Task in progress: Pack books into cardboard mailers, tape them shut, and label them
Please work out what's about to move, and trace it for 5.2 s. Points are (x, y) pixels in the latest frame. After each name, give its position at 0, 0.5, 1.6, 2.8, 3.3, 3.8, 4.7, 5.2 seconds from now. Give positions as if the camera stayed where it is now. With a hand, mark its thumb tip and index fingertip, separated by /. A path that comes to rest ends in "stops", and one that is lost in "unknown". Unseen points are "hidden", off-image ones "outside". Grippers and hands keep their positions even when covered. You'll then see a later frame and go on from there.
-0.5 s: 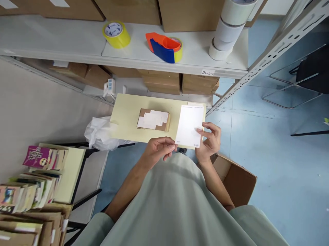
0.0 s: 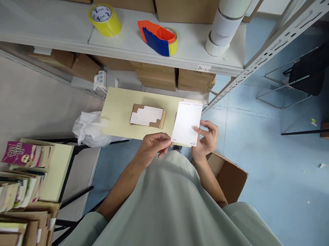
white shipping label: (186, 124) (181, 124) (149, 131) (94, 116) (110, 119) (134, 117) (139, 120) (143, 118)
left hand: (172, 141)/(171, 145) (172, 140)/(170, 142) (138, 135)/(140, 137) unknown
right hand: (196, 128)/(193, 128) (192, 128)/(186, 128) (160, 132)/(162, 136) (96, 117)/(102, 122) (108, 116)/(116, 122) (140, 117)/(147, 121) (148, 126)/(150, 129) (153, 120)/(154, 123)

